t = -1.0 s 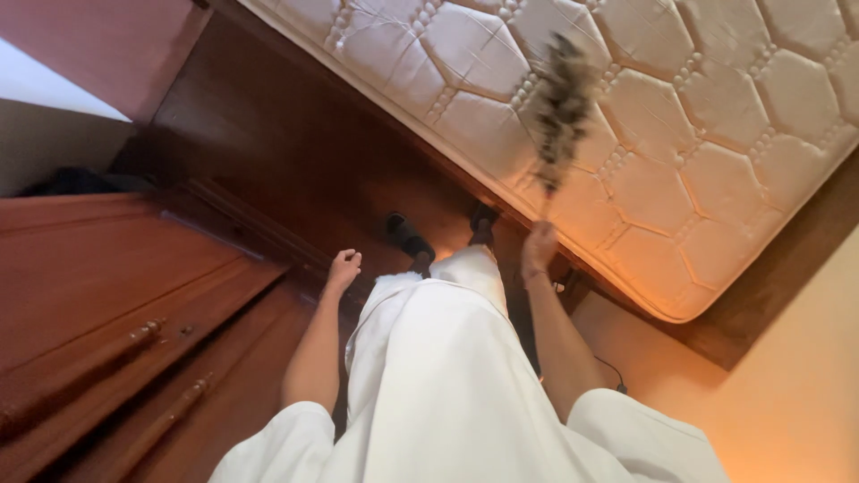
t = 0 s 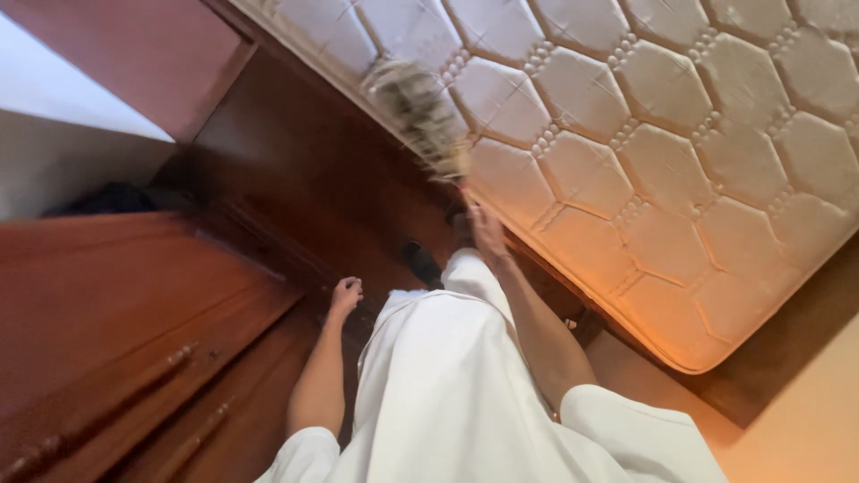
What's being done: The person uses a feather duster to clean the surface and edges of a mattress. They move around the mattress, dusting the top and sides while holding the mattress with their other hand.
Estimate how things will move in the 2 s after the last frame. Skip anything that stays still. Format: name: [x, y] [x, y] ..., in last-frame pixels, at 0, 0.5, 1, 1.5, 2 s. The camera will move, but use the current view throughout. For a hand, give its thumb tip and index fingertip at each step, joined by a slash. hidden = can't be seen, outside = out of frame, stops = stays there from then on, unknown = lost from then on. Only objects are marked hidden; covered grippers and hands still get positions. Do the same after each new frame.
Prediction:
feather duster: [419, 121] [713, 239] [404, 106] [709, 94] [531, 7]
left hand: [362, 277]/[356, 276] [400, 201]/[393, 199] [443, 150]/[423, 150] [442, 132]/[429, 133] [452, 112]/[437, 108]
right hand: [473, 211]/[468, 213] [621, 256]/[619, 256] [476, 165]/[474, 165] [639, 193]/[636, 189] [543, 127]/[541, 116]

